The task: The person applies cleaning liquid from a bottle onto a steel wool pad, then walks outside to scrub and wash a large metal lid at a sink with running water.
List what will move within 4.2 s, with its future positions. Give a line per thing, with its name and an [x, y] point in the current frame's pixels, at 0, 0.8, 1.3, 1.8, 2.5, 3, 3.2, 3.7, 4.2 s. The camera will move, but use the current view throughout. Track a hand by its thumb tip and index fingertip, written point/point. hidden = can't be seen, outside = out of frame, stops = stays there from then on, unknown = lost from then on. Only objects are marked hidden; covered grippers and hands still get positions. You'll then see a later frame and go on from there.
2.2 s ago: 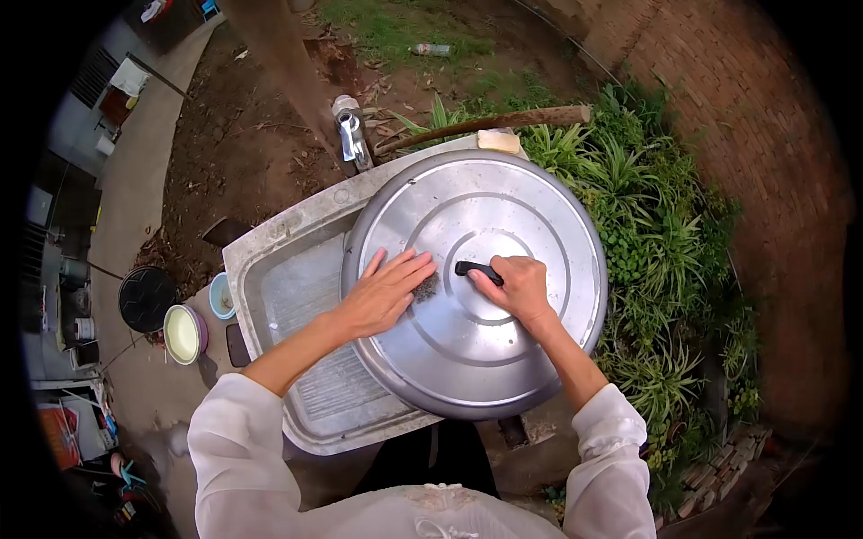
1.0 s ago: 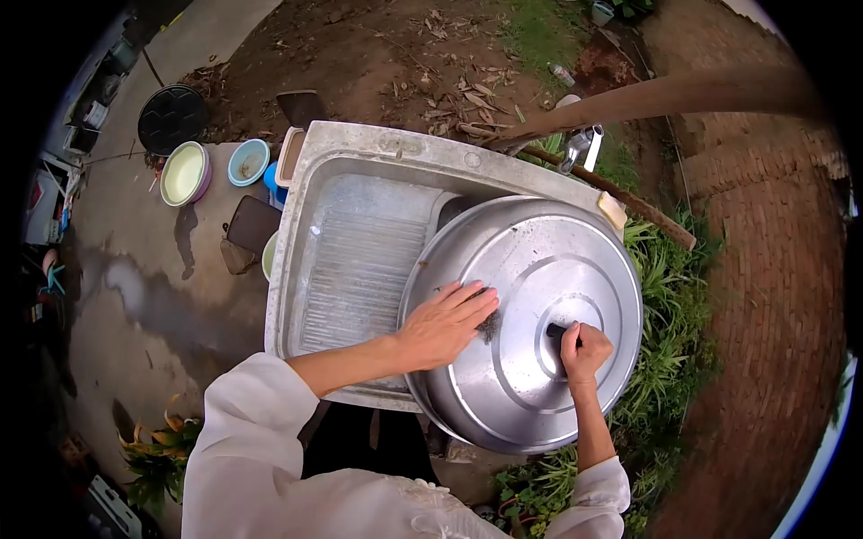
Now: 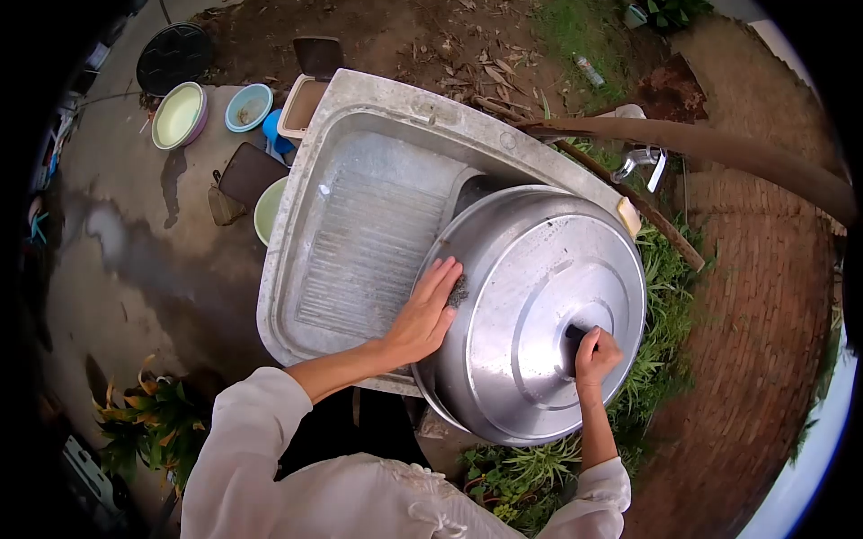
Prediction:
steel wool pad: [457, 291] [566, 213] [502, 198] [503, 200] [445, 257] [451, 249] [424, 338] [445, 345] [481, 278]
left hand: [460, 293]/[466, 256] [550, 224]/[560, 203] [488, 212]/[492, 212] [487, 208]/[507, 196] [441, 266]/[455, 242] [441, 265]/[456, 243] [420, 346]/[423, 315] [447, 347]/[447, 318] [473, 307]/[490, 281]

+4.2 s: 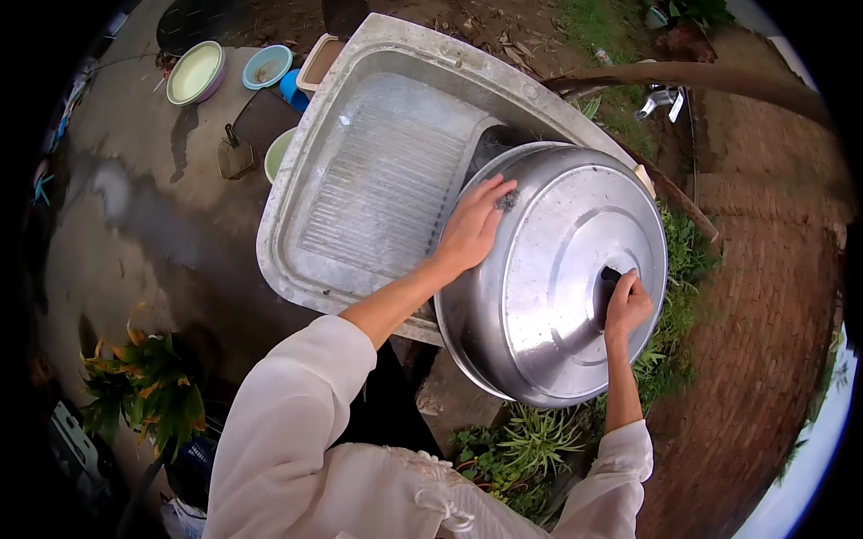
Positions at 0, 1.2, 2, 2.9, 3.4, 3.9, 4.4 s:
large metal lid with black handle: [553, 275] [563, 266] [576, 265] [585, 264] [596, 269] [613, 280] [605, 278]
steel wool pad: [506, 199] [539, 260] [465, 239] [479, 184] [621, 227] [634, 255] [617, 212]
left hand: [495, 231]/[515, 202] [525, 256]/[551, 241] [471, 235]/[478, 214] [478, 191]/[481, 190] [604, 236]/[623, 219] [619, 253]/[642, 249] [598, 214]/[619, 207]
right hand: [633, 270]/[621, 285] [636, 270]/[625, 290] [634, 272]/[625, 291] [634, 276]/[627, 293] [624, 269]/[618, 283] [642, 274]/[658, 262] [640, 273]/[656, 259]

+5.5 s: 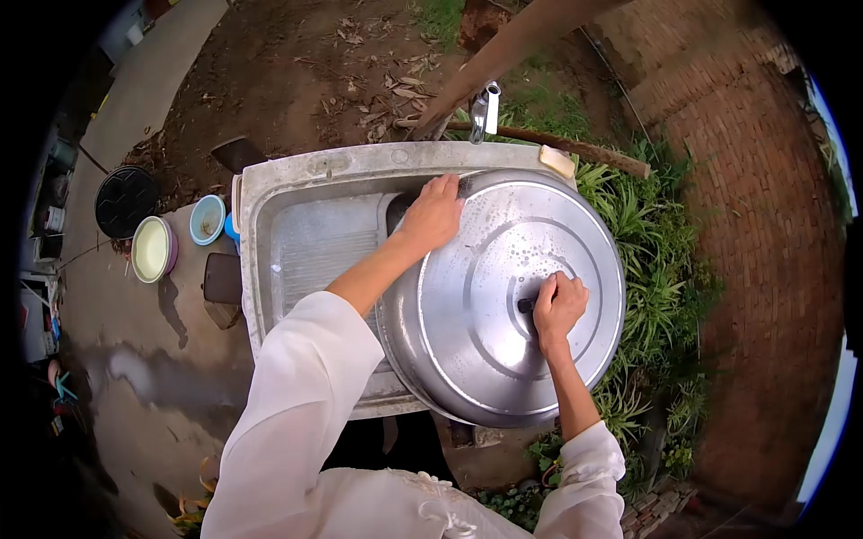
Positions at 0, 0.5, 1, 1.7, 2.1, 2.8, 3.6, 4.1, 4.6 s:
large metal lid with black handle: [504, 298] [487, 293] [483, 292] [487, 292] [484, 289] [498, 294] [530, 296] [539, 295] [510, 296]
steel wool pad: [460, 187] [408, 209] [420, 200] [385, 267] [431, 191] [421, 315] [536, 203] [566, 228] [483, 200]
left hand: [456, 212]/[451, 181] [402, 229]/[407, 221] [415, 219]/[422, 206] [390, 274]/[395, 261] [424, 202]/[428, 202] [418, 322]/[419, 300] [531, 224]/[536, 197] [556, 241]/[565, 218] [471, 216]/[470, 186]
right hand: [551, 276]/[550, 290] [546, 280]/[547, 295] [545, 279]/[548, 297] [546, 279]/[549, 296] [549, 280]/[554, 298] [559, 287]/[563, 272] [566, 284]/[577, 268] [566, 283]/[587, 266] [560, 291]/[575, 266]

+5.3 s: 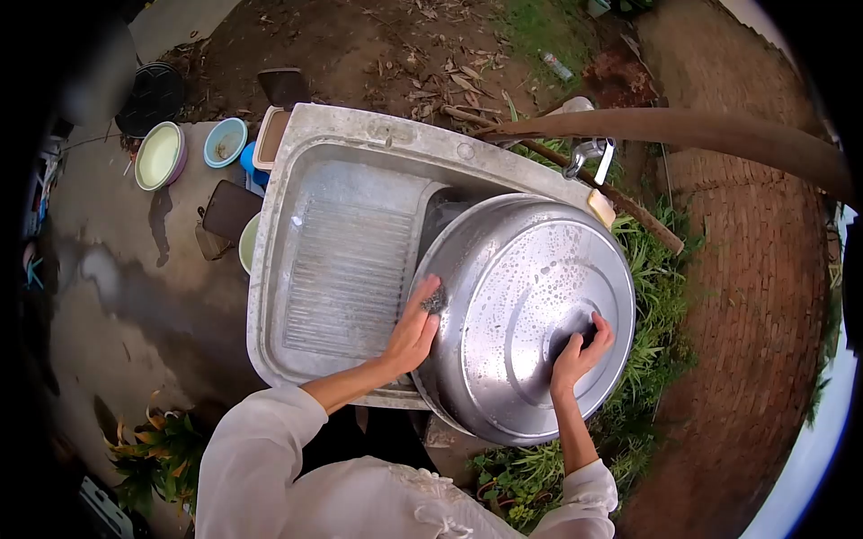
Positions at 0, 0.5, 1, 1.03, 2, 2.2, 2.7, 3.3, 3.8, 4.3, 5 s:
steel wool pad: [434, 299] [444, 294] [504, 313] [512, 314] [418, 307] [450, 237] [424, 282] [420, 324] [482, 315] [437, 264] [410, 295]
left hand: [441, 305]/[446, 278] [457, 305]/[455, 267] [499, 300]/[513, 267] [506, 303]/[522, 272] [421, 307]/[431, 288] [446, 248]/[463, 230] [426, 279]/[439, 256] [427, 333]/[423, 308] [475, 319]/[490, 298] [442, 266]/[446, 260] [412, 309]/[416, 292]

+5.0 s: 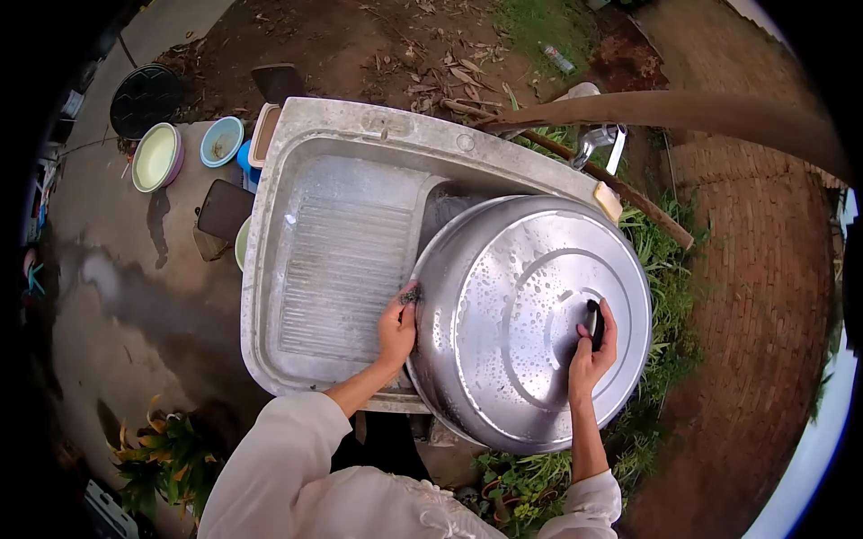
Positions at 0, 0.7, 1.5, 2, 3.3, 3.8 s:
large metal lid with black handle: [530, 325] [523, 296] [521, 293] [523, 295] [535, 294] [560, 306]
steel wool pad: [410, 295] [406, 268] [478, 170] [475, 178] [522, 290] [525, 236]
left hand: [412, 310]/[416, 292] [404, 273]/[414, 254] [465, 178]/[470, 178] [467, 196]/[478, 191] [513, 277]/[534, 256] [516, 255]/[535, 224]
right hand: [592, 341]/[604, 305] [593, 322]/[605, 288] [596, 319]/[607, 286] stops

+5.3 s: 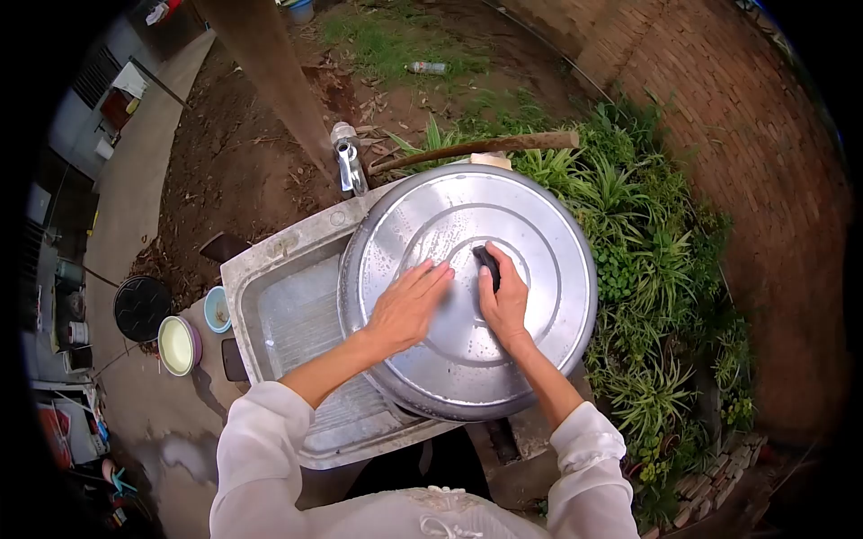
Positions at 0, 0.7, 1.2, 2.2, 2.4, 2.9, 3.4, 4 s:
large metal lid with black handle: [469, 292] [461, 297] [460, 304] [426, 292] [426, 292] [425, 295] [430, 292] [424, 298]
steel wool pad: [444, 296] [475, 262] [376, 275] [369, 258] [367, 197] [342, 216] [337, 246] [343, 259]
left hand: [437, 291]/[454, 260] [466, 284]/[467, 252] [387, 299]/[371, 267] [369, 271]/[357, 240] [366, 215]/[361, 199] [348, 238]/[346, 219] [339, 258]/[347, 256] [344, 272]/[348, 274]
right hand: [487, 269]/[491, 247] [493, 267]/[497, 248] [483, 268]/[491, 250] [480, 270]/[475, 247] [481, 267]/[475, 246] [486, 267]/[478, 244] [491, 256]/[487, 237] [488, 274]/[473, 256]

